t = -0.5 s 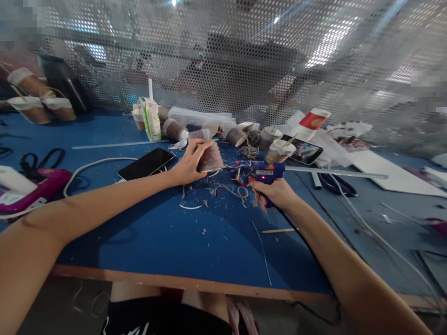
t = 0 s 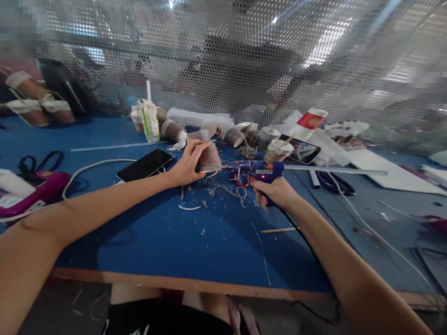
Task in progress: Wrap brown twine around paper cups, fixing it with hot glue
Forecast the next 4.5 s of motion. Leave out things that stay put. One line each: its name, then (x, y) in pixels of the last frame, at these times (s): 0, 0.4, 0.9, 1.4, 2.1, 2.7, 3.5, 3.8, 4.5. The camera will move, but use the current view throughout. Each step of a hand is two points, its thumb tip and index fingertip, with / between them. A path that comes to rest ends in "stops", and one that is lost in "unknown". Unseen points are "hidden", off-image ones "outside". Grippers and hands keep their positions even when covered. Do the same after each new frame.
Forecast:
blue hot glue gun: (261, 170) (276, 172) (268, 185) stops
brown twine strand: (231, 191) (231, 191) (231, 191) (217, 188) (235, 181) (237, 183) (236, 184) (235, 176) (236, 166)
left hand: (204, 171)/(212, 143) (204, 170)/(212, 143) (206, 170)/(211, 142) (203, 162)/(202, 136) (208, 173)/(215, 147) (209, 179)/(217, 148) (201, 145)/(206, 139) (227, 185)/(228, 166) unknown
right hand: (247, 183)/(260, 194) (261, 180)/(271, 183) (266, 169)/(281, 175) (214, 188)/(220, 193) (232, 157)/(235, 169) (227, 171)/(237, 182) (233, 171)/(230, 180) (234, 173)/(233, 183) (243, 156)/(247, 175)

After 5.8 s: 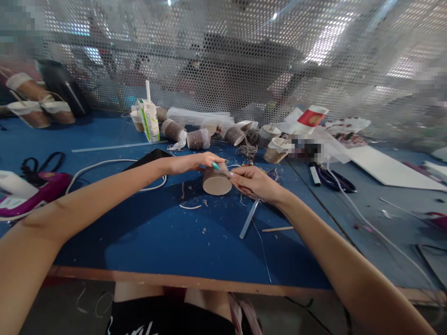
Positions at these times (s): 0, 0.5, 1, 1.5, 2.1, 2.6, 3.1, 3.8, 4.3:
twine-wrapped paper cup: (217, 180) (217, 180) (217, 180) (217, 180) (218, 180) (219, 162) (211, 157) (207, 154) (212, 159)
brown twine strand: (234, 179) (234, 179) (235, 181) (235, 182) (235, 183) (238, 179) (239, 178) (236, 170) (224, 176)
left hand: (213, 162)/(227, 163) (213, 169)/(227, 164) (214, 170)/(228, 164) (213, 170)/(228, 164) (214, 169)/(227, 163) (214, 178)/(227, 148) (210, 169)/(214, 142) (209, 165)/(208, 137) (215, 172)/(213, 142)
right hand: (226, 174)/(239, 188) (224, 174)/(238, 188) (225, 175)/(238, 189) (224, 175)/(237, 190) (223, 173)/(236, 190) (234, 161)/(237, 174) (251, 164)/(247, 156) (247, 167)/(242, 179) (220, 182)/(222, 184)

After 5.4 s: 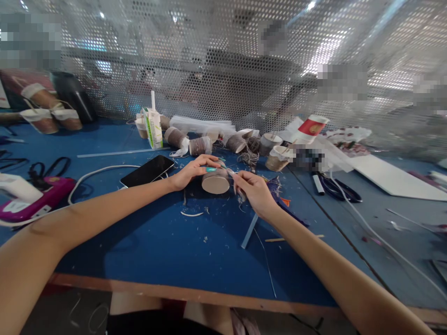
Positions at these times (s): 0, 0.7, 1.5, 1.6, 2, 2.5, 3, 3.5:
twine-wrapped paper cup: (215, 180) (216, 180) (215, 180) (215, 180) (215, 180) (214, 178) (215, 178) (220, 163)
left hand: (209, 170)/(219, 168) (211, 176)/(219, 167) (208, 175)/(218, 168) (206, 174)/(218, 168) (205, 173)/(219, 168) (202, 162)/(216, 168) (213, 189)/(226, 158) (216, 185)/(228, 142)
right hand: (229, 172)/(236, 187) (227, 172)/(232, 186) (228, 178)/(234, 189) (228, 179)/(234, 190) (228, 180)/(234, 190) (228, 181)/(234, 191) (228, 181)/(233, 192) (237, 175)/(239, 190)

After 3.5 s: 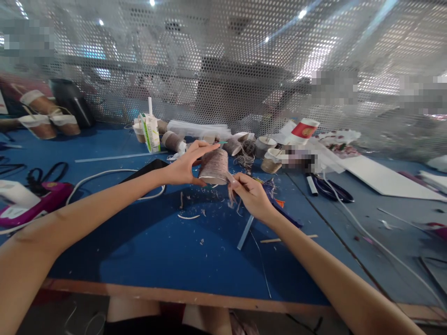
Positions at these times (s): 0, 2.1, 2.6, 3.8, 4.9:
twine-wrapped paper cup: (214, 167) (200, 154) (201, 155) (202, 157) (203, 158)
blue hot glue gun: (271, 194) (271, 194) (264, 195) (238, 187) (233, 190)
brown twine strand: (230, 189) (212, 191) stops
left hand: (211, 188)/(222, 146) (203, 170)/(190, 139) (205, 171)/(192, 139) (205, 174)/(195, 143) (205, 175)/(196, 144)
right hand: (231, 178)/(233, 192) (290, 192)/(307, 189) (276, 204)/(278, 197) (225, 191)/(234, 198) (229, 193)/(234, 201)

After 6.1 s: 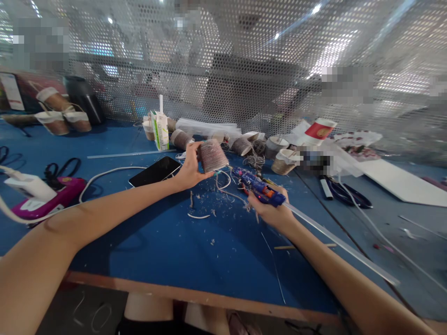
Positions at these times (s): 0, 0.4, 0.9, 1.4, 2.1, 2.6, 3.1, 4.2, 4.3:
twine-wrapped paper cup: (213, 155) (213, 155) (213, 155) (217, 158) (221, 168) (221, 168) (219, 164) stops
brown twine strand: (231, 194) (231, 194) (231, 194) (217, 185) (242, 178) (242, 180) (240, 182) (234, 184) (234, 184)
left hand: (215, 172)/(203, 143) (215, 173)/(202, 142) (217, 173)/(203, 141) (218, 177)/(209, 143) (217, 185)/(218, 151) (217, 185)/(217, 150) (217, 181)/(216, 148) stops
right hand: (249, 192)/(257, 201) (252, 187)/(259, 194) (269, 189)/(273, 169) (230, 179)/(236, 186) (248, 172)/(262, 178) (241, 177)/(254, 183) (248, 184)/(255, 179) (245, 197)/(245, 187) (246, 196)/(246, 185)

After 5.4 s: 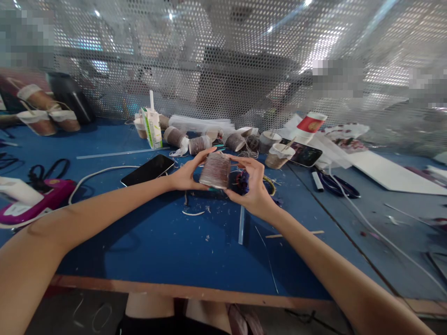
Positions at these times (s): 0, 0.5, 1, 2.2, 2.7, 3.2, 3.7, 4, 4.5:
twine-wrapped paper cup: (216, 170) (218, 169) (218, 165) (210, 151) stops
blue hot glue gun: (244, 181) (244, 181) (244, 181) (251, 182) (260, 178) (251, 186) (251, 185) (252, 184) (258, 181)
left hand: (211, 192)/(217, 147) (210, 188)/(215, 146) (209, 181)/(214, 148) (207, 170)/(197, 141) (210, 174)/(204, 144) (210, 172)/(201, 141) stops
right hand: (225, 188)/(236, 157) (227, 184)/(236, 160) (237, 184)/(242, 160) (256, 188)/(256, 183) (241, 183)/(243, 182) (236, 189)/(242, 194) (238, 190)/(244, 196) (240, 191)/(246, 195) (245, 189)/(253, 193)

